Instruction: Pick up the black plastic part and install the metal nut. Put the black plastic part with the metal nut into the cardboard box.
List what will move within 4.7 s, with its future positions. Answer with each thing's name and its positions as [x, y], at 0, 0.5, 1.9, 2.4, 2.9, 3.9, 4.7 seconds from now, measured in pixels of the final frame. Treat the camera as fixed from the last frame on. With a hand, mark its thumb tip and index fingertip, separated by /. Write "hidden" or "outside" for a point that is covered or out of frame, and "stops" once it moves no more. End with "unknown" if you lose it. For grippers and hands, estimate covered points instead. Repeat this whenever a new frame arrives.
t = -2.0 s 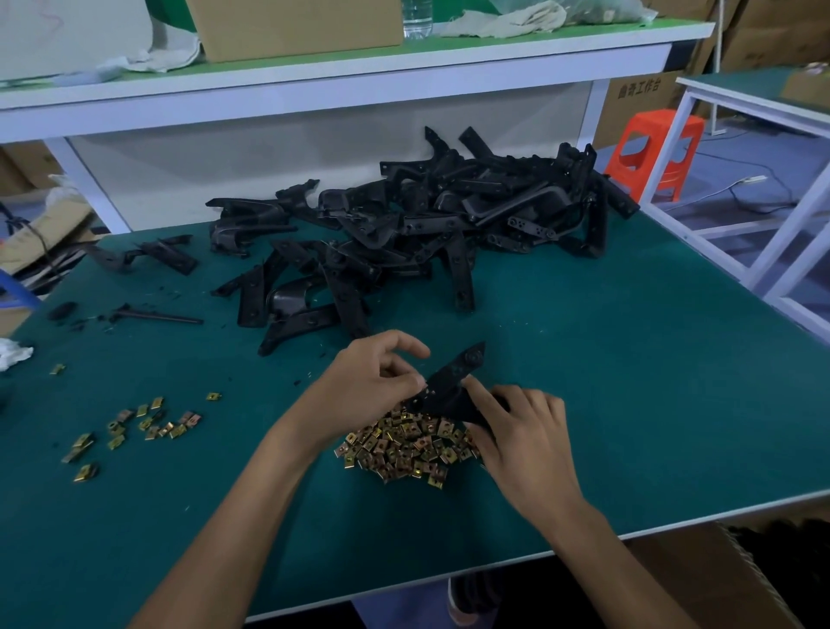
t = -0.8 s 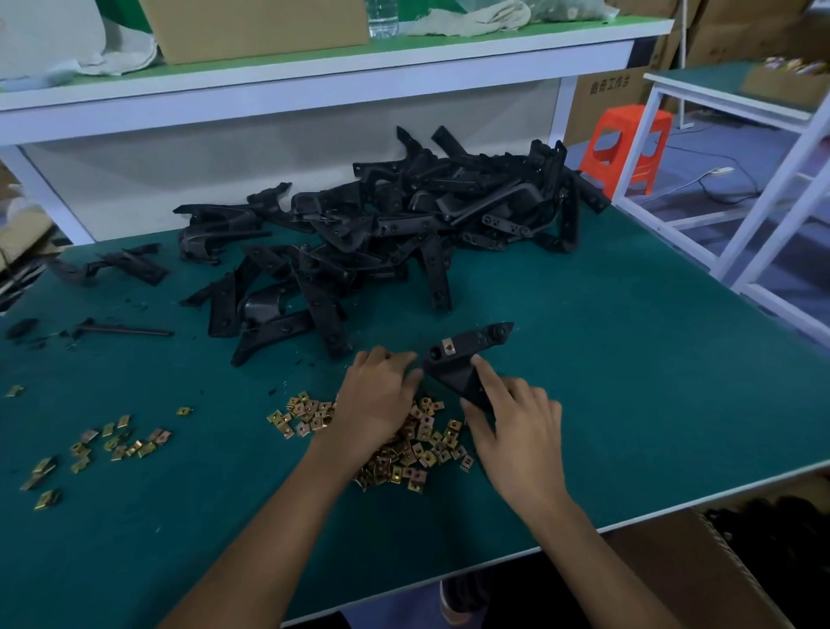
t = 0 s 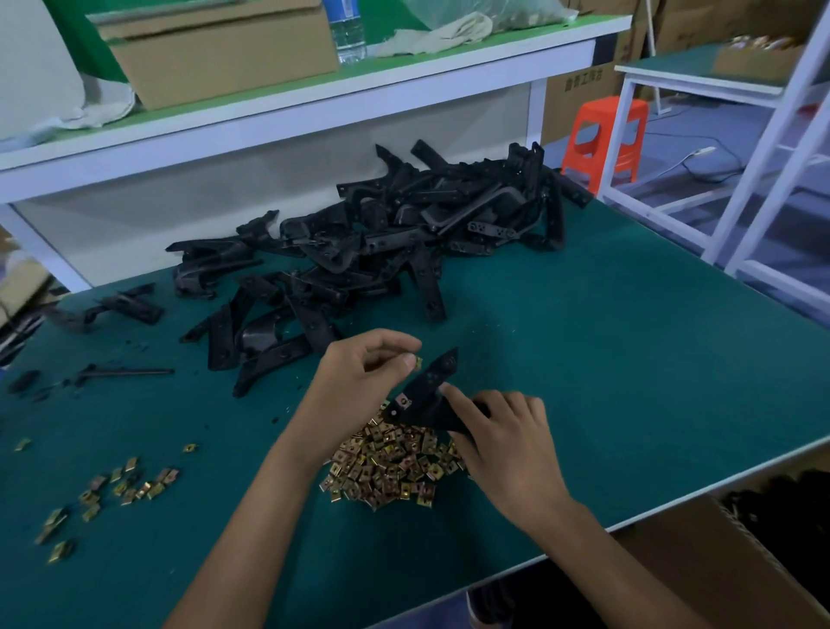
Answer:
black plastic bracket: [429, 401] [425, 405] [456, 382] outside hidden hidden hidden
black plastic bracket: [311, 320] [311, 320] [311, 320] [311, 320] [311, 320] [291, 313] [520, 339]
brass clip nut: [403, 401] [397, 409] [432, 370] outside hidden hidden hidden
brass clip nut: [416, 362] [418, 373] [468, 352] outside hidden hidden hidden
left hand: [411, 355]/[423, 346] [414, 365]/[423, 360] [455, 401]/[426, 346] unknown
right hand: [457, 431]/[456, 387] [456, 433]/[451, 390] [463, 414]/[478, 368] [798, 566]/outside [763, 469]/[762, 452] [509, 415]/[501, 416] [530, 387]/[508, 394]

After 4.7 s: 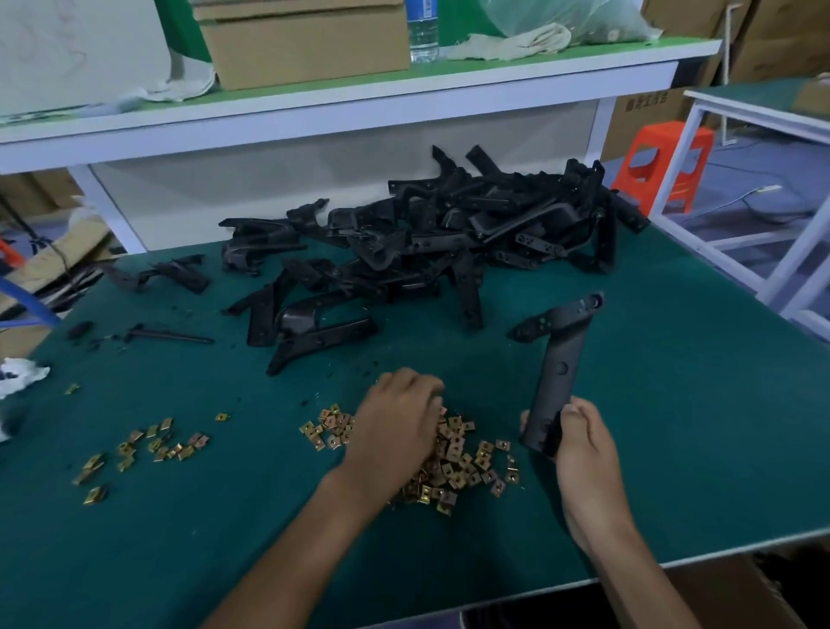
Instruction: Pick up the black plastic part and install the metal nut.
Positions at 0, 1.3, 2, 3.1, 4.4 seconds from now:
black plastic bracket: [560, 359] [487, 385] [488, 384] [485, 390] [507, 378]
brass clip nut: hidden [429, 373] [444, 392] [449, 405] [478, 382]
left hand: [441, 393]/[441, 383] [427, 379]/[437, 366] [436, 392]/[449, 382] [445, 400]/[445, 365] [447, 362]/[459, 354]
right hand: [566, 410]/[542, 414] [491, 432]/[515, 408] [489, 433]/[516, 378] [486, 435]/[508, 378] [503, 423]/[532, 374]

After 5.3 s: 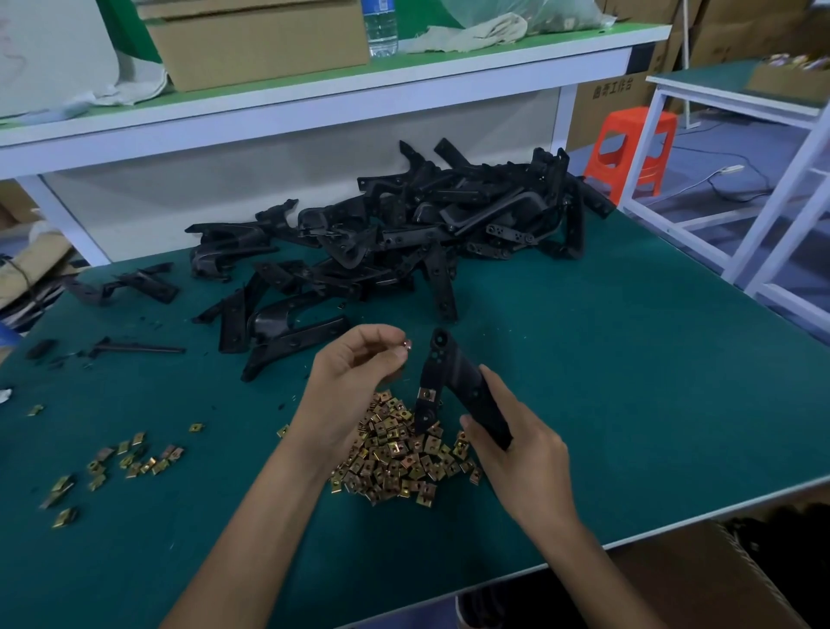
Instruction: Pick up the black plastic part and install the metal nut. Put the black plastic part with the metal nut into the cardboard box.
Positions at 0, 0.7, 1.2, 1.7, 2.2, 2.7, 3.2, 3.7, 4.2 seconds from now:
black plastic bracket: [463, 377] [459, 380] [457, 382] [483, 374] [678, 487] outside hidden hidden hidden
black plastic bracket: [292, 341] [292, 341] [292, 341] [292, 341] [292, 341] [292, 341] [292, 341] [287, 333] [467, 356]
brass clip nut: [427, 394] [424, 397] [423, 403] [500, 427] [607, 462] hidden hidden hidden hidden
brass clip nut: [406, 344] [418, 356] [431, 363] [455, 342] [640, 436] hidden hidden hidden hidden
left hand: [404, 352]/[406, 340] [411, 357]/[413, 340] [429, 359]/[428, 336] [448, 373]/[450, 361] [635, 499]/[639, 467] [602, 501]/[624, 488] [361, 370]/[361, 355] [268, 349]/[265, 331] [447, 310]/[456, 321]
right hand: [466, 422]/[487, 368] [464, 425]/[482, 367] [464, 424]/[481, 367] [477, 415]/[502, 368] [661, 558]/[694, 511] outside [523, 430]/[517, 410] [509, 431]/[502, 415] [471, 418]/[494, 371]

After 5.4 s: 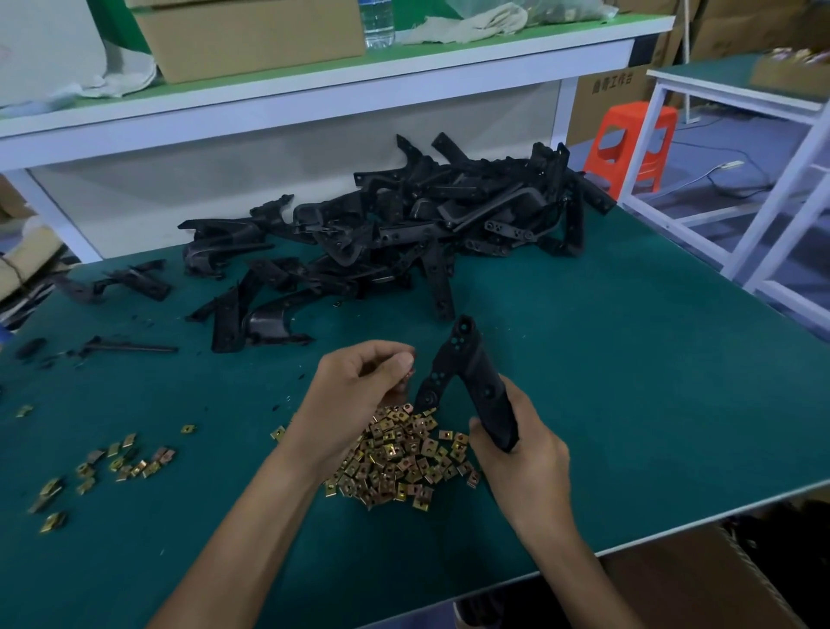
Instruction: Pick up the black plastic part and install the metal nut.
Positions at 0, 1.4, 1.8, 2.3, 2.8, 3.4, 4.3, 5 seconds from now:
black plastic bracket: [476, 367] [470, 378] [469, 378] [465, 380] [483, 368] [492, 365] [463, 385] [455, 390]
brass clip nut: hidden [413, 374] [413, 374] [412, 386] [447, 366] [454, 359] [415, 392] [409, 402]
brass clip nut: hidden hidden hidden hidden hidden hidden [397, 352] [423, 363]
left hand: [405, 358]/[417, 354] [414, 383]/[424, 370] [409, 378]/[415, 365] [406, 388]/[412, 363] [424, 354]/[438, 358] [428, 382]/[425, 392] [392, 355]/[396, 352] [420, 359]/[418, 356]

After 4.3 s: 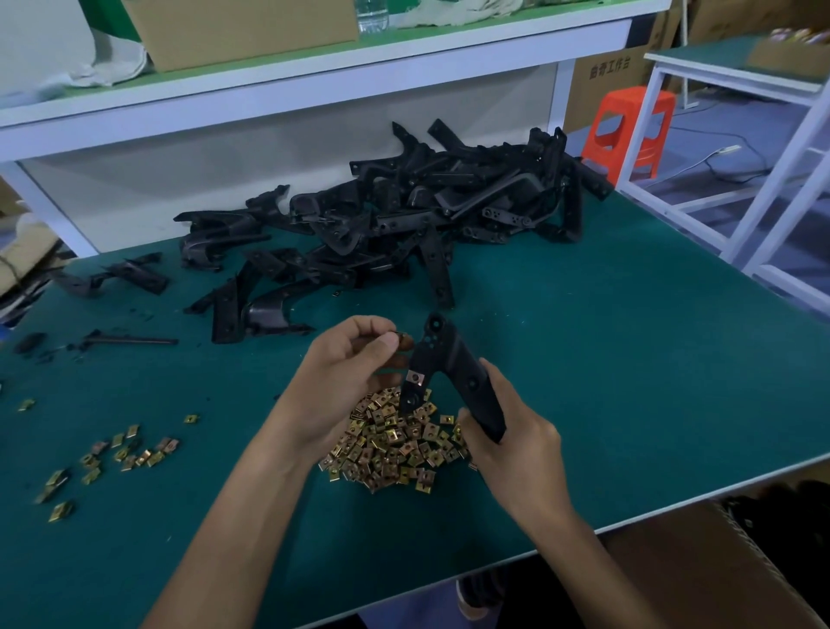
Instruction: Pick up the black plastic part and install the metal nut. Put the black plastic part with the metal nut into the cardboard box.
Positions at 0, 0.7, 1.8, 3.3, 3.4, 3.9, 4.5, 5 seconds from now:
black plastic bracket: [463, 367] [455, 372] outside hidden hidden hidden hidden hidden
black plastic bracket: [268, 313] [268, 313] hidden [257, 284] [252, 293] [452, 377] [440, 386] [426, 395]
brass clip nut: [415, 377] [410, 388] outside hidden hidden hidden hidden hidden
brass clip nut: [397, 337] [423, 348] outside hidden hidden hidden hidden hidden
left hand: [392, 340]/[396, 337] [420, 344]/[418, 341] [719, 544]/[768, 530] [219, 293]/[203, 304] [219, 296]/[207, 328] [339, 380]/[344, 389] [366, 396]/[359, 400] [326, 377]/[336, 374]
right hand: [464, 414]/[482, 359] [462, 419]/[480, 360] outside [512, 422]/[505, 407] [498, 417]/[513, 382] [470, 422]/[485, 382] [463, 428]/[474, 387] [457, 437]/[464, 393]

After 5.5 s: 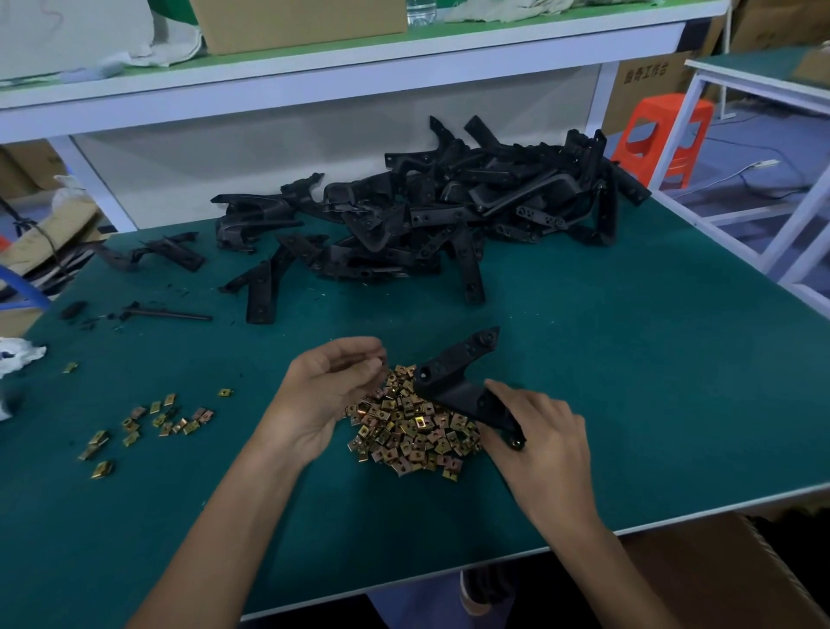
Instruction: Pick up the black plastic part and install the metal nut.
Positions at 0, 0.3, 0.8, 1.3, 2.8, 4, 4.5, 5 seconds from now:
black plastic bracket: [454, 390] [454, 390] [449, 396] [442, 404] [437, 409] [506, 361] [487, 369] [436, 409]
brass clip nut: [381, 362] [376, 357] [401, 362] [414, 372] [403, 387] [509, 321] [483, 330] [403, 391]
left hand: [375, 369]/[380, 350] [378, 370]/[388, 346] [395, 365]/[409, 345] [410, 373]/[417, 348] [403, 386]/[413, 359] [437, 372]/[437, 369] [441, 364]/[437, 364] [407, 331]/[422, 328]
right hand: [483, 431]/[493, 387] [482, 431]/[493, 385] [482, 433]/[491, 388] [482, 435]/[484, 388] [473, 438]/[475, 391] [511, 404]/[535, 370] [500, 411]/[520, 373] [470, 433]/[473, 388]

